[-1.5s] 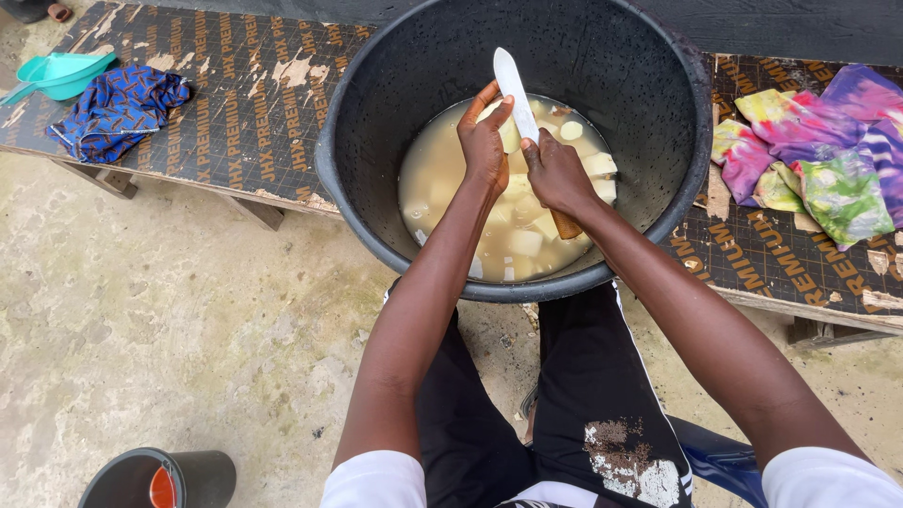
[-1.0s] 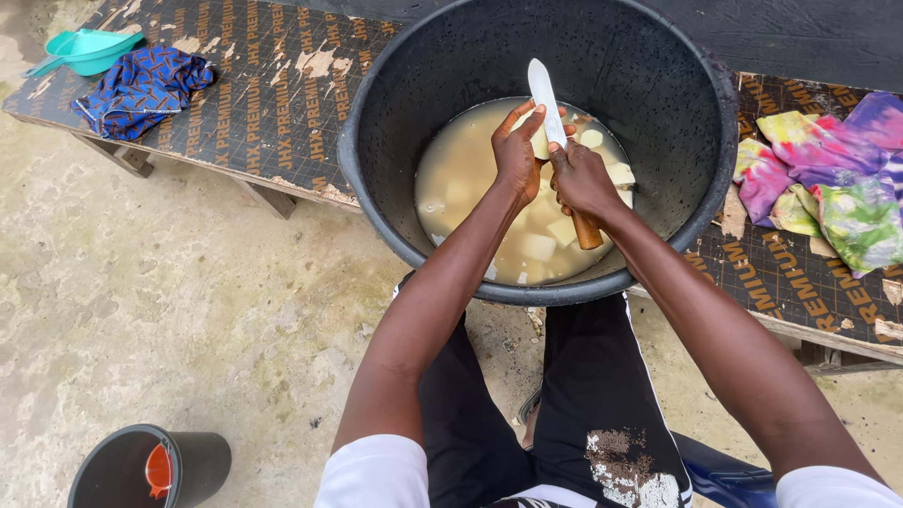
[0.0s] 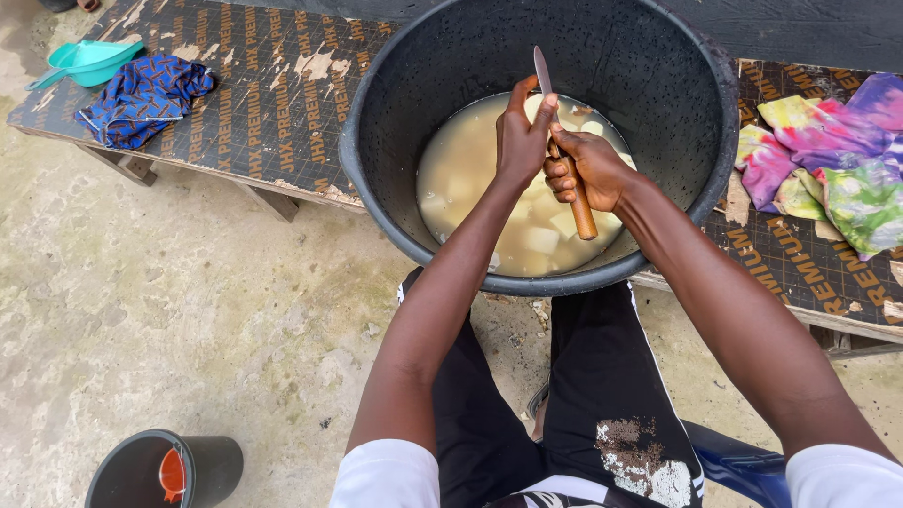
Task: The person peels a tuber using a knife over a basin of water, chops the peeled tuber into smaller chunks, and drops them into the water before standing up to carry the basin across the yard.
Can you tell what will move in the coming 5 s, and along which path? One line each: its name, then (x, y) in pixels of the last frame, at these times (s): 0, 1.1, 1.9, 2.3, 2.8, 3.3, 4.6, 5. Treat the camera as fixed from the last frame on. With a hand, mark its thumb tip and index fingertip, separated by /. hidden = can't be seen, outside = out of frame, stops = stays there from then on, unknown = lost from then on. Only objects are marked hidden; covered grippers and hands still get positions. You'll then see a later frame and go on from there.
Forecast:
wooden-handled knife: (556, 138) (558, 135) (568, 112) (558, 129) (597, 114) (597, 120) (572, 152) (582, 146)
pale peeled tuber piece: (538, 110) (532, 128) (524, 126) (525, 129) hidden hidden hidden hidden
left hand: (553, 99)/(540, 85) (504, 94)/(533, 97) (467, 87)/(514, 77) (479, 81)/(519, 80) (540, 195)/(526, 198) (582, 217)/(569, 213) (587, 205)/(581, 210) (587, 168)/(583, 169)
right hand: (556, 121)/(557, 151) (540, 126)/(564, 175) (562, 115)/(572, 127) (535, 134)/(560, 149) (581, 125)/(602, 115) (584, 132)/(606, 118) (564, 165)/(579, 156) (570, 159)/(586, 154)

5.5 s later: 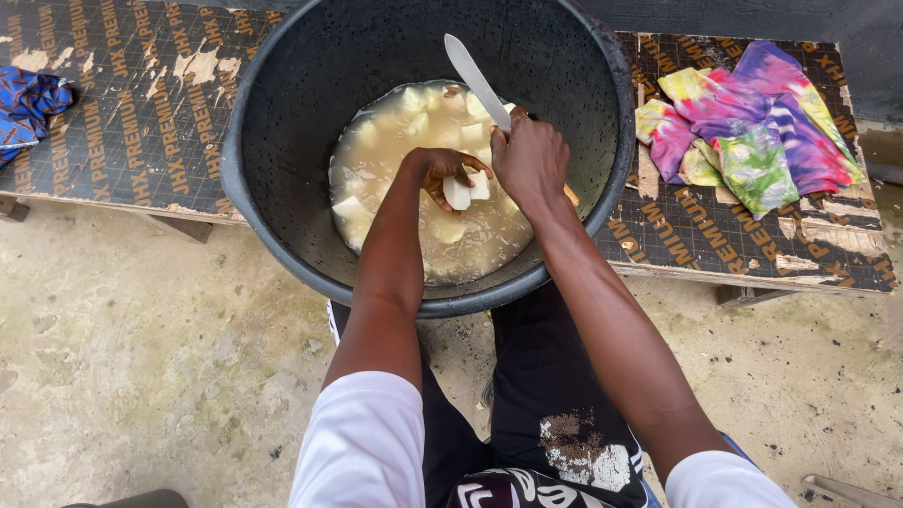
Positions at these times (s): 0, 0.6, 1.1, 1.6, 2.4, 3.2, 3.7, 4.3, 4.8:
wooden-handled knife: (505, 121) (501, 123) (501, 126) (504, 122) (504, 123) (509, 127) (507, 105) (467, 121) (459, 125)
oval blemished peeled tuber: hidden hidden hidden hidden hidden hidden (455, 90) (422, 95) (412, 92)
left hand: (476, 184)/(489, 171) (423, 180)/(423, 182) (498, 202)/(499, 206) (520, 219)/(521, 225) (524, 173)/(523, 144) (500, 237)/(498, 228) (441, 62)/(470, 68) (396, 48)/(434, 52) (364, 38)/(436, 51)
right hand: (495, 133)/(513, 131) (491, 137)/(510, 133) (491, 136)/(509, 129) (494, 134)/(512, 127) (495, 135)/(512, 129) (499, 139)/(517, 127) (502, 126)/(512, 118) (466, 130)/(479, 127) (455, 140)/(469, 134)

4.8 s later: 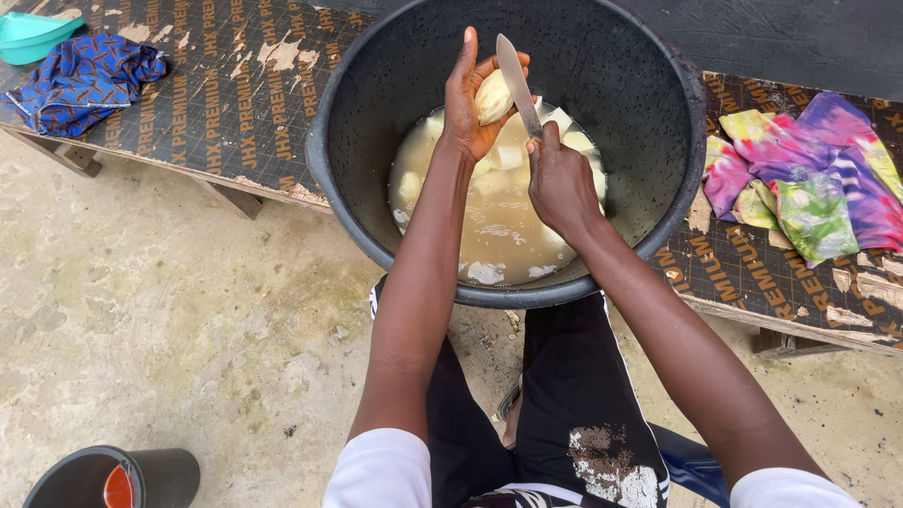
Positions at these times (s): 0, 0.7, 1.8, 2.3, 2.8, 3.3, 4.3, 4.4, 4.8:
wooden-handled knife: (535, 133) (572, 115) (576, 156) (610, 135) (622, 130) (617, 135) (606, 146) (618, 145) (664, 126)
oval blemished peeled tuber: (495, 96) (489, 93) (539, 148) (567, 128) (573, 125) (576, 126) (587, 114) (600, 113) (667, 83)
left hand: (462, 40)/(523, 61) (467, 45)/(508, 57) (485, 79)/(502, 85) (564, 119)/(576, 109) (562, 124)/(581, 104) (564, 129)/(578, 105) (498, 121)/(493, 114) (486, 117)/(482, 109) (465, 132)/(465, 124)
right hand: (529, 146)/(543, 143) (557, 147)/(569, 143) (558, 145)/(558, 146) (585, 135)/(593, 120) (592, 130)/(596, 117) (599, 124)/(600, 115) (616, 102)/(593, 108) (629, 99)/(608, 102) (706, 79)/(668, 76)

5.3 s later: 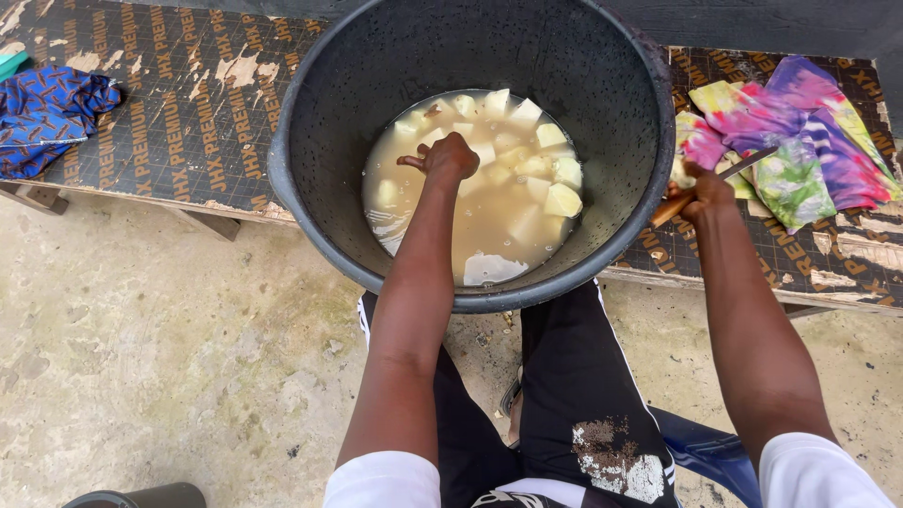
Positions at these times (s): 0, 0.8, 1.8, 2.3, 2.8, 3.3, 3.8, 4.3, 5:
wooden-handled knife: (710, 181) (662, 194) (677, 199) (663, 201) (746, 139) (584, 44) (464, 138) (491, 151) (512, 160)
oval blemished peeled tuber: (681, 174) hidden hidden hidden hidden hidden (647, 213) stops
left hand: (460, 161)/(461, 158) (667, 125)/(676, 120) (628, 217)/(626, 211) (631, 217)/(633, 213) (714, 160)/(731, 145) (560, 68)/(571, 47) (440, 166)/(435, 161) (423, 177)/(379, 172) (435, 181)/(426, 185)
right hand: (695, 149)/(683, 150) (626, 166)/(615, 175) (651, 192)/(640, 181) (645, 201)/(648, 201) (719, 144)/(718, 139) (567, 51)/(556, 43) (456, 140)/(458, 148) (500, 159)/(500, 160) (509, 167)/(520, 169)

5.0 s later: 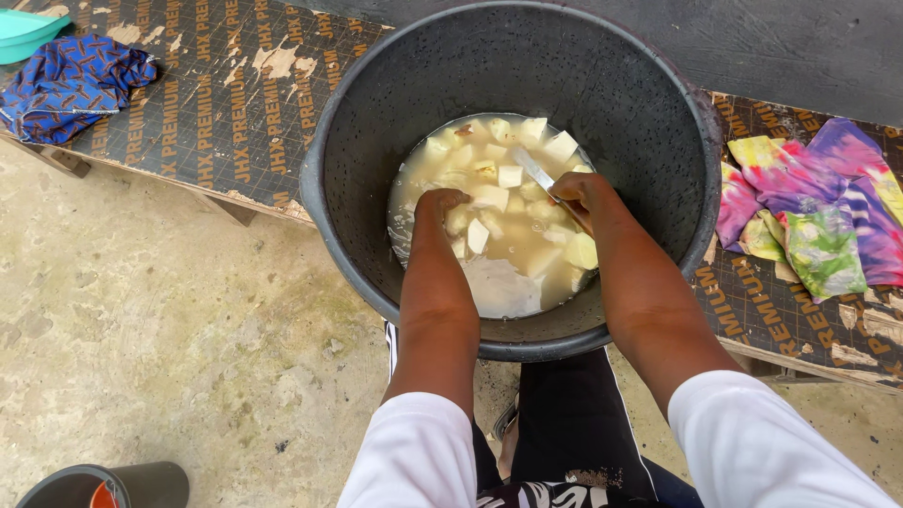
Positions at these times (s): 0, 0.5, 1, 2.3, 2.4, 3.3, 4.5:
wooden-handled knife: (552, 189) (510, 172) (547, 165) (527, 174) (527, 171) (529, 206) (536, 216)
left hand: (470, 200)/(459, 202) (478, 165)/(481, 165) (433, 170)/(420, 176) (523, 192)/(513, 170) (515, 200)/(502, 178) (500, 197)/(488, 191) (532, 201)/(548, 190)
right hand: (548, 196)/(558, 199) (507, 168)/(503, 186) (539, 153)/(550, 161) (516, 164)/(516, 173) (518, 164)/(519, 175) (527, 210)/(536, 219) (572, 205)/(579, 196)

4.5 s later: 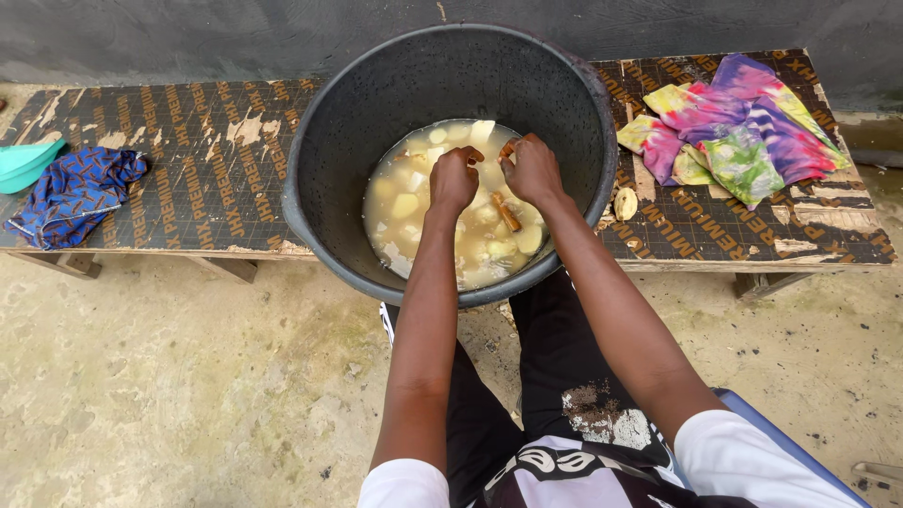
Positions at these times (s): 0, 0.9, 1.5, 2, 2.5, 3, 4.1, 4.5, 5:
left hand: (469, 171)/(479, 158) (497, 154)/(498, 146) (452, 123)/(451, 113) (440, 42)/(441, 41) (379, 20)/(386, 11) (384, 3)/outside (373, 73)/(385, 81) (299, 109)/(266, 111) (281, 135)/(269, 149)
right hand: (502, 164)/(506, 156) (499, 155)/(505, 154) (474, 123)/(476, 121) (446, 40)/(447, 43) outside outside (478, 15)/(477, 26) (544, 50)/(564, 45) (561, 58)/(599, 40)

